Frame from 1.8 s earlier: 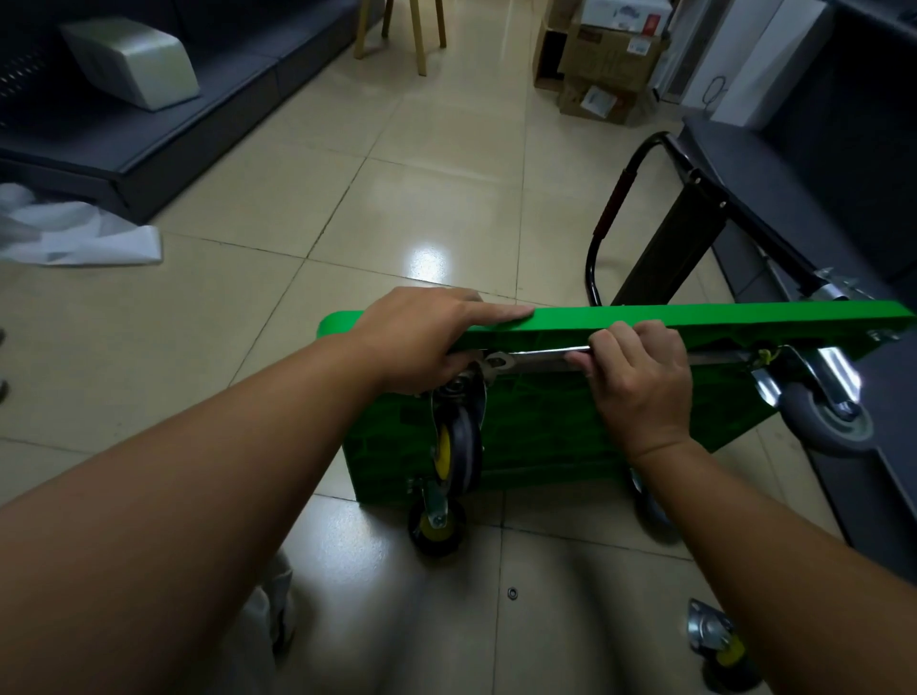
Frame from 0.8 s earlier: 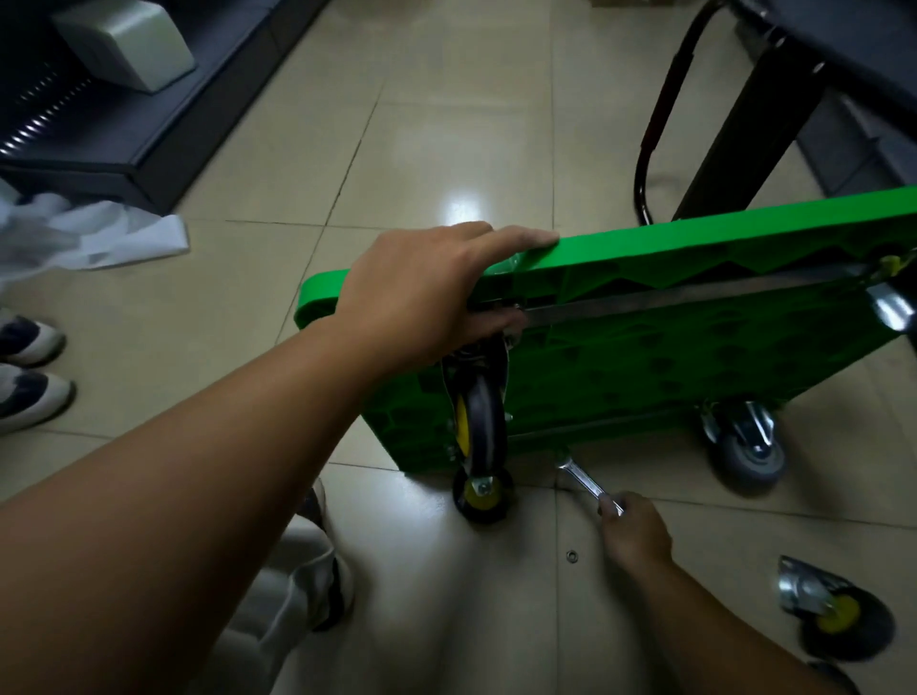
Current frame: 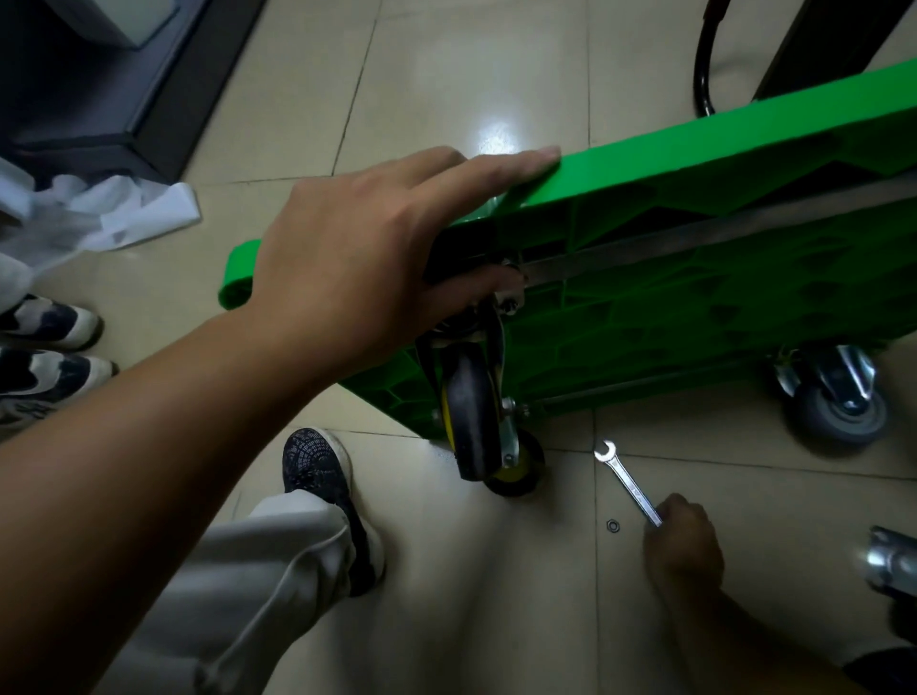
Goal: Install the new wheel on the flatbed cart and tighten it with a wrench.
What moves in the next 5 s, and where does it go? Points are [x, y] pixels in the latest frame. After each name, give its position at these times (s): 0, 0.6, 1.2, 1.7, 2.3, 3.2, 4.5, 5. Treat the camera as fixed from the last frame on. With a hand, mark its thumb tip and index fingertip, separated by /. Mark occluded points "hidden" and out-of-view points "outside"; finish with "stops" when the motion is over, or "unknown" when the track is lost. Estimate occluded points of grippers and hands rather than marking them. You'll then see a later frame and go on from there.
silver open-end wrench: [636, 492] [647, 504] [647, 504] [647, 504] [647, 504] [647, 504] [744, 479] [740, 403]
small metal nut: [613, 526] [610, 528] [523, 310] [510, 307] [507, 304] [514, 309] stops
left hand: [507, 257]/[527, 135] [509, 258]/[529, 137] [506, 284]/[511, 172] [503, 285]/[519, 208] [512, 283]/[528, 174] [507, 277]/[542, 149] [528, 235]/[546, 67] [478, 296]/[504, 166]
right hand: [653, 535]/[656, 529] [606, 531]/[615, 530] [521, 326]/[541, 309] [507, 335]/[514, 324] [519, 319]/[518, 328] [571, 353]/[563, 379] [749, 472]/[764, 490] [758, 392]/[752, 400]

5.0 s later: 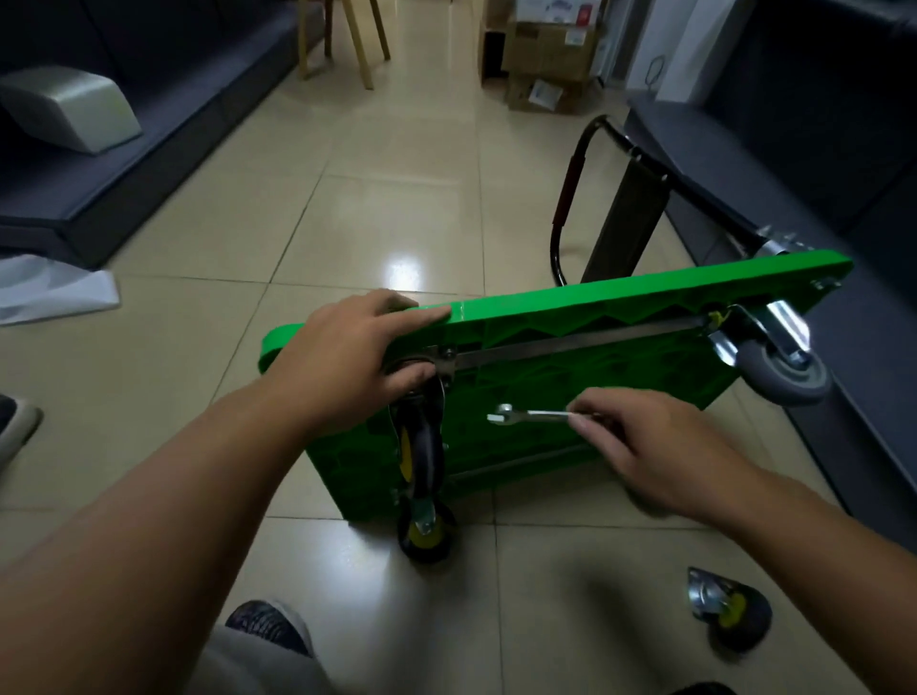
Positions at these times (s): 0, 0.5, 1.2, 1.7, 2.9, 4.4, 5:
silver open-end wrench: [565, 416] [511, 378] [491, 391] [470, 448] [455, 425] [453, 429] [533, 389]
left hand: [434, 364]/[450, 298] [443, 349]/[475, 280] [438, 345]/[470, 278] [439, 347]/[469, 279] stops
right hand: [577, 419]/[577, 428] [521, 384]/[526, 379] [494, 392]/[512, 406] [480, 453]/[480, 478] [442, 424]/[436, 446] [452, 428]/[448, 445] [540, 402]/[534, 385]

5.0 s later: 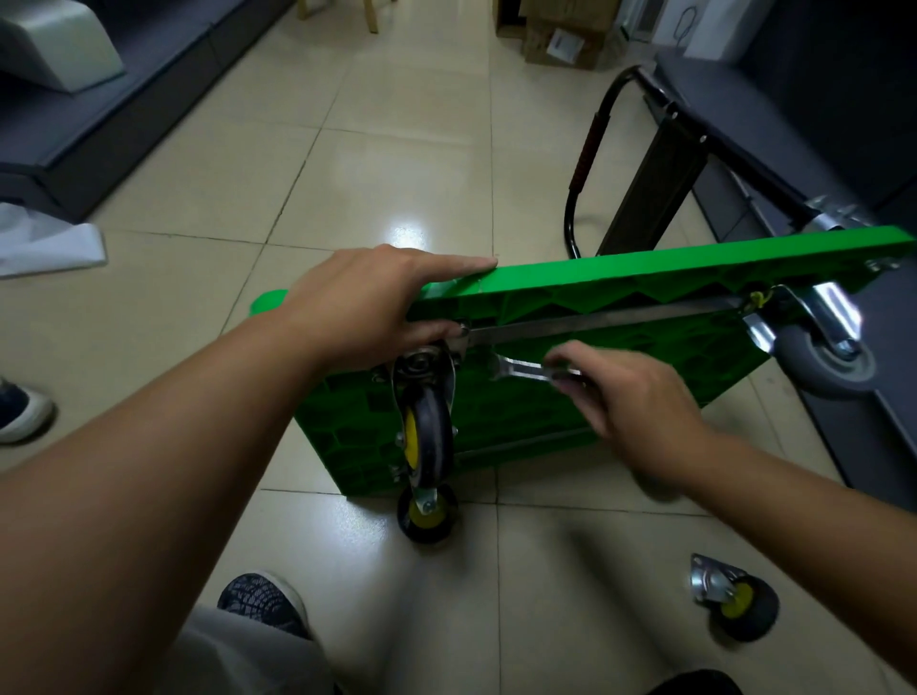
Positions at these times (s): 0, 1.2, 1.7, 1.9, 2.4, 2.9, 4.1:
silver open-end wrench: [559, 374] [515, 359] [458, 404] [543, 460] [517, 354] [489, 385] [514, 365]
right hand: [560, 387]/[555, 367] [529, 357]/[538, 355] [460, 420]/[454, 422] [558, 461]/[538, 452] [529, 344]/[534, 345] [490, 393]/[490, 409] [524, 366]/[530, 375]

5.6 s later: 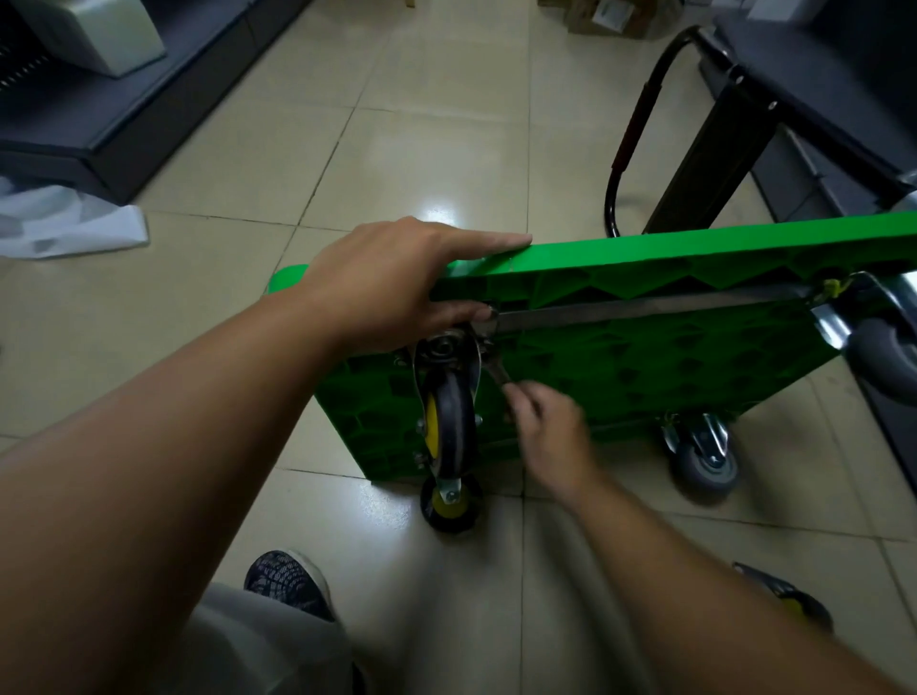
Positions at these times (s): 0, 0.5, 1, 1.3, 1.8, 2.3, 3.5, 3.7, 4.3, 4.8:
silver open-end wrench: [510, 387] [552, 459] [548, 345] [546, 349] [527, 416] [551, 360] [582, 346] [565, 334] [542, 355] [528, 394]
right hand: [505, 385]/[502, 413] [548, 450]/[568, 462] [554, 343]/[577, 347] [554, 357]/[579, 360] [528, 418]/[531, 444] [568, 354]/[573, 351] [590, 351]/[604, 348] [574, 322]/[592, 323] [548, 361]/[569, 367] [531, 401]/[545, 421]

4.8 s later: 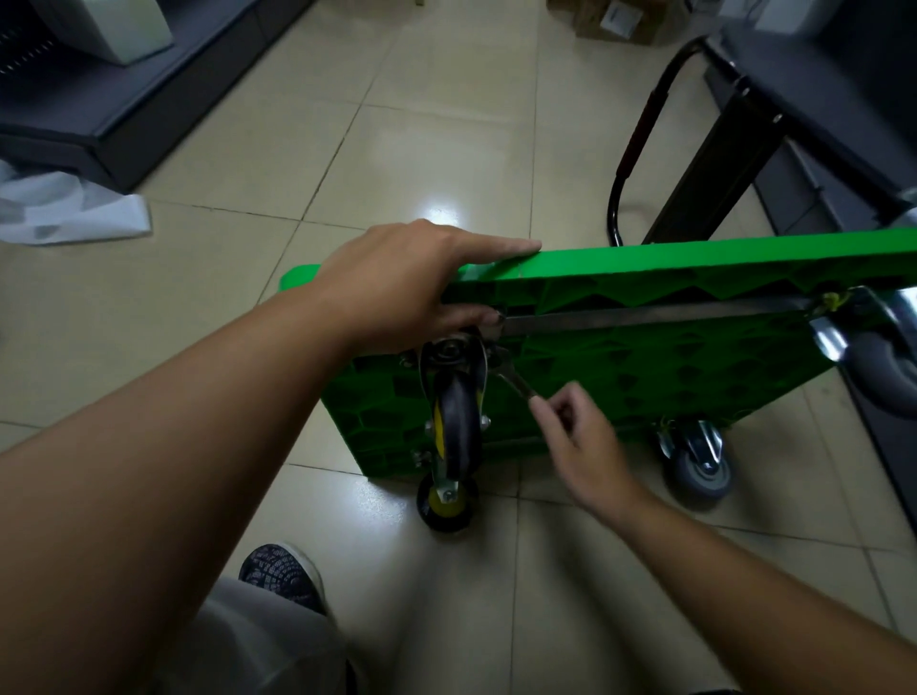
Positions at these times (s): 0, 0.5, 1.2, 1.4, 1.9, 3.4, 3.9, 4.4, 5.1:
silver open-end wrench: [530, 396] [579, 363] [518, 381] [489, 397] [596, 378] [584, 338] [555, 336] [490, 399] [558, 342]
right hand: [533, 403]/[546, 423] [578, 364]/[608, 365] [519, 388]/[527, 412] [484, 412]/[479, 438] [602, 392]/[598, 377] [594, 340]/[603, 333] [571, 325]/[588, 340] [486, 411]/[490, 421] [566, 327]/[582, 333]

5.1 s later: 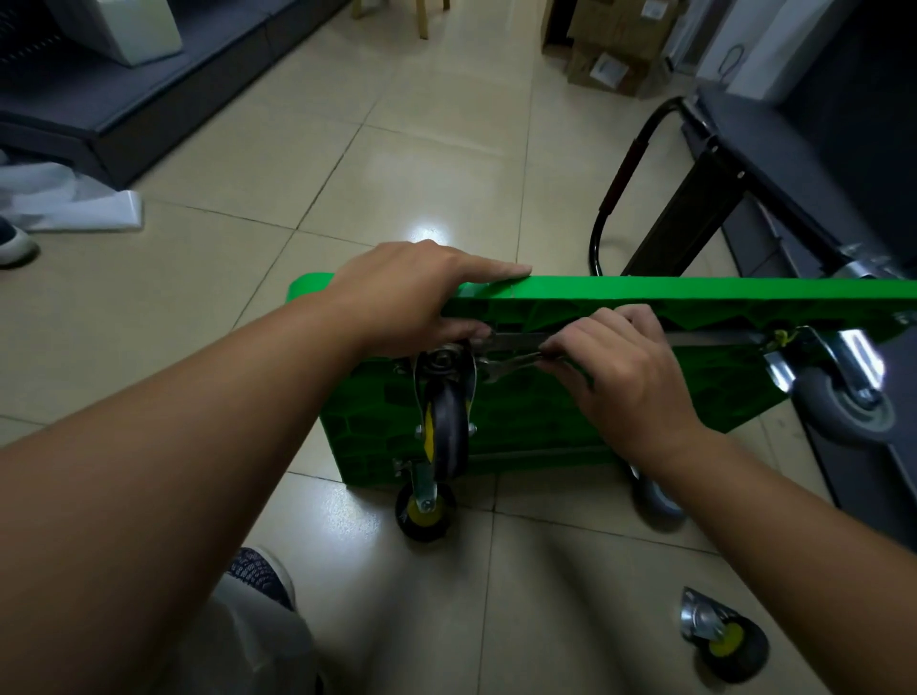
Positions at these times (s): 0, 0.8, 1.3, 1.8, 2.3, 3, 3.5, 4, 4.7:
silver open-end wrench: [542, 357] [488, 403] [561, 407] [522, 365] [533, 355] [523, 371] [512, 384] [513, 412] [541, 349]
right hand: [550, 344]/[563, 350] [487, 410]/[496, 424] [559, 412]/[576, 404] [525, 353]/[547, 355] [535, 343]/[560, 352] [528, 372]/[553, 375] [509, 380]/[527, 396] [507, 413]/[527, 437] [531, 345]/[575, 339]

